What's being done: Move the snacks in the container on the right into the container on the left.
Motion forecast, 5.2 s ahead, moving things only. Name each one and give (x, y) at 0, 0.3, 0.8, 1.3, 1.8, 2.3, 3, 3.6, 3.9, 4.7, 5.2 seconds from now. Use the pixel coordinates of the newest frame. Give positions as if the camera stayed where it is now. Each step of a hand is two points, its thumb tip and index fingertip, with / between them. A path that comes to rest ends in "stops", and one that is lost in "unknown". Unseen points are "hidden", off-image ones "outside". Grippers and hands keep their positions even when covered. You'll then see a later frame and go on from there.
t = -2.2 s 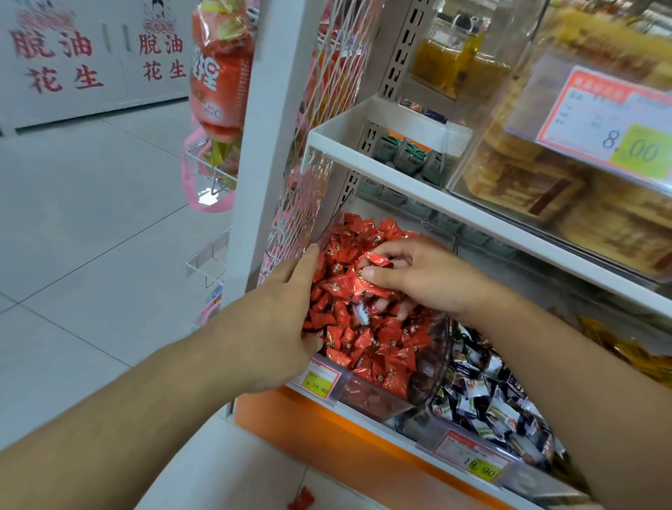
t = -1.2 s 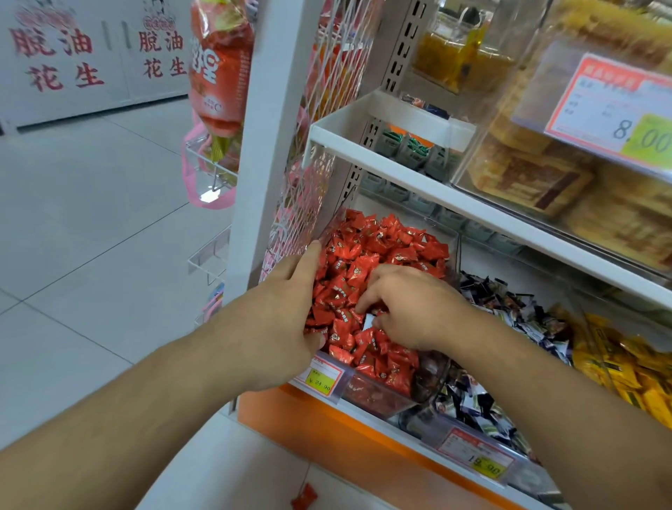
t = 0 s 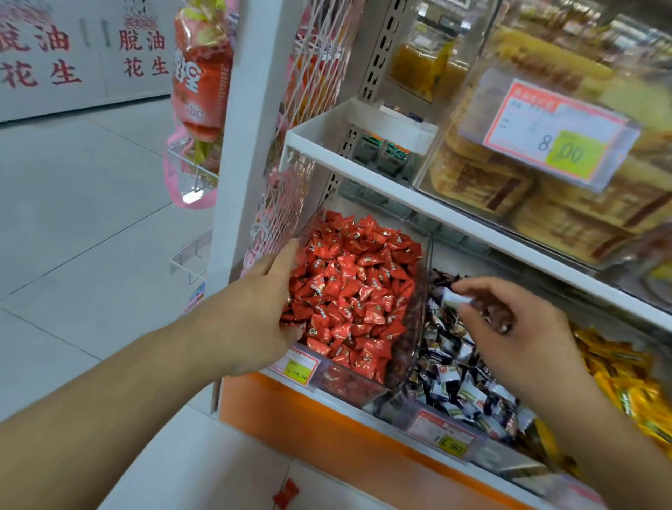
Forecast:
red wrapped candy: (286, 493) (286, 493) (288, 489) (267, 495) (320, 416) hidden hidden hidden hidden hidden hidden
left hand: (307, 327)/(298, 229) (310, 360)/(309, 265) (270, 507)/(274, 459) (250, 496)/(244, 468) (305, 420)/(301, 436) (320, 326)/(301, 219) (308, 339)/(294, 234) (310, 338)/(293, 233) (303, 334)/(296, 228) stops
right hand: (456, 310)/(451, 290) (458, 400)/(440, 388) (281, 489)/(274, 474) (261, 506)/(267, 501) (324, 437)/(331, 421) (350, 273)/(336, 246) (327, 315)/(320, 295) (319, 275)/(307, 253) (297, 337)/(266, 321) (320, 298)/(312, 276) (305, 341)/(298, 327)

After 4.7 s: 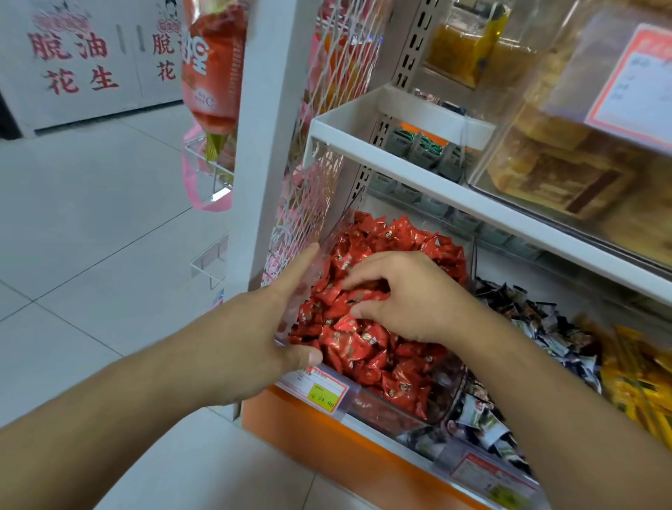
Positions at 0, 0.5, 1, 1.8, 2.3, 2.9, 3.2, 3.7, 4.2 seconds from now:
yellow wrapped snack: hidden hidden (330, 341) (330, 341) (332, 349) (378, 316) (422, 316) outside hidden
right hand: (345, 310)/(337, 285) (329, 358)/(321, 341) (365, 319)/(368, 308) (342, 344)/(329, 320) (341, 353)/(325, 336) (384, 298)/(399, 295) (407, 302)/(413, 295) (659, 420)/outside outside

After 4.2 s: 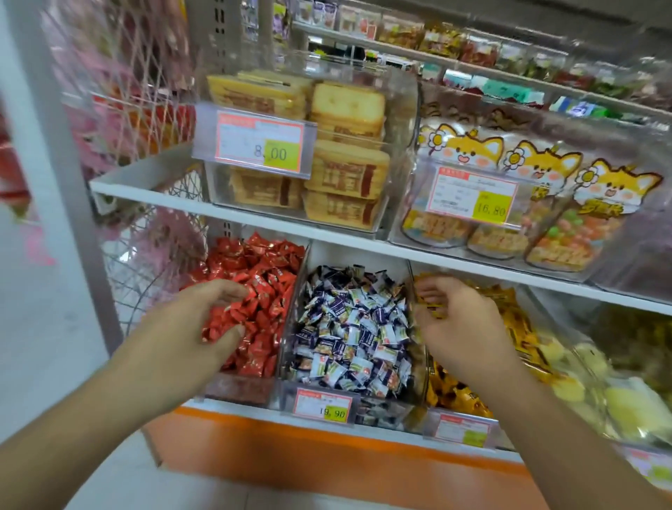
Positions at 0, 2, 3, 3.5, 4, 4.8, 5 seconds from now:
left hand: (243, 330)/(252, 293) (174, 355)/(140, 265) unknown
right hand: (416, 302)/(416, 283) (172, 357)/(157, 346) (215, 325)/(205, 320) (220, 289)/(175, 284) (275, 303)/(276, 291) stops

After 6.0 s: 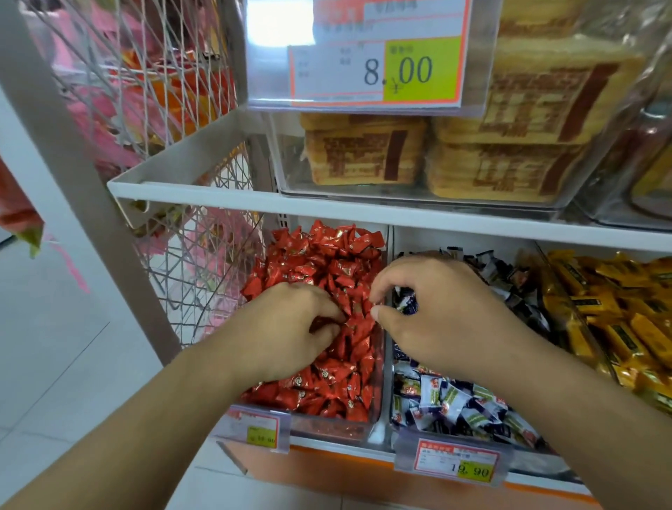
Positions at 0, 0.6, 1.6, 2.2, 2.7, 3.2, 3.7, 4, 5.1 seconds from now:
white and navy wrapped candy: hidden hidden (331, 328) (350, 301) hidden hidden hidden hidden hidden
left hand: (339, 324)/(350, 317) (318, 304)/(340, 286) (336, 327)/(340, 307) (333, 277)/(352, 294) (348, 344)/(361, 300) (354, 369)/(359, 347) (308, 316)/(314, 302) (300, 317)/(325, 284) (327, 314)/(338, 289)
right hand: (372, 305)/(374, 306) (369, 302)/(349, 289) (371, 297)/(357, 286) (351, 296)/(354, 288) (442, 285)/(437, 253) (367, 333)/(360, 319) (366, 335)/(361, 323) (365, 331)/(361, 309) (366, 328)/(368, 318)

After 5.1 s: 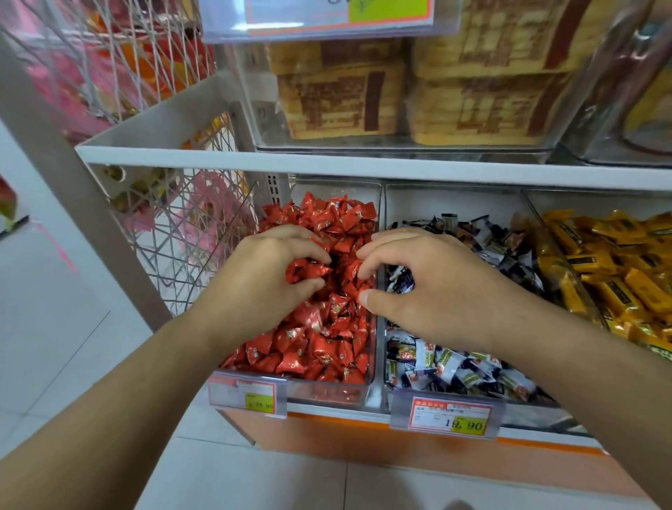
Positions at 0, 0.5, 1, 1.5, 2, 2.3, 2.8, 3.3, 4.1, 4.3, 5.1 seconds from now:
left hand: (320, 283)/(330, 258) (347, 318)/(362, 279) (343, 336)/(342, 319) (310, 288)/(313, 287) (335, 366)/(353, 333) (330, 325)/(332, 320) (314, 306)/(326, 302) (310, 324)/(322, 308) (326, 325)/(337, 324) (315, 323)/(321, 322) (303, 342)/(323, 317)
right hand: (357, 293)/(359, 284) (365, 290)/(358, 277) (374, 293)/(373, 290) (372, 293)/(369, 288) stops

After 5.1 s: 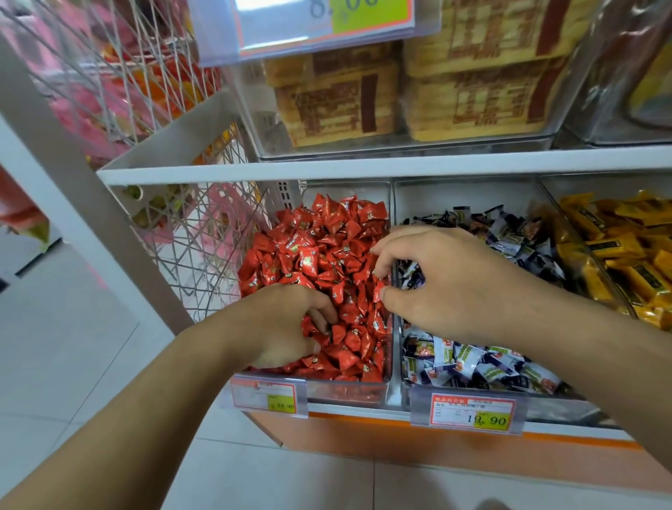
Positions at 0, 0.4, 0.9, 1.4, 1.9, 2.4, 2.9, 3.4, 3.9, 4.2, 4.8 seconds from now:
white and navy wrapped candy: hidden hidden hidden (345, 271) (371, 267) hidden hidden hidden hidden hidden hidden
red wrapped candy: hidden hidden hidden (341, 287) (358, 286) hidden hidden hidden hidden hidden hidden
left hand: (321, 344)/(339, 319) (318, 336)/(336, 324) (324, 328)/(332, 324) (326, 281)/(330, 272) (340, 272)/(340, 257) (335, 357)/(349, 295) (342, 330)/(357, 301) (335, 282)/(347, 251) (346, 374)/(376, 336) (342, 338)/(360, 317) (331, 321)/(361, 288)
right hand: (381, 289)/(380, 286) (381, 291)/(382, 287) (382, 293)/(382, 288) (353, 282)/(342, 264) (374, 264)/(369, 268) (409, 269)/(379, 239) (384, 284)/(357, 273) (383, 284)/(365, 275) (384, 284)/(371, 290) stops

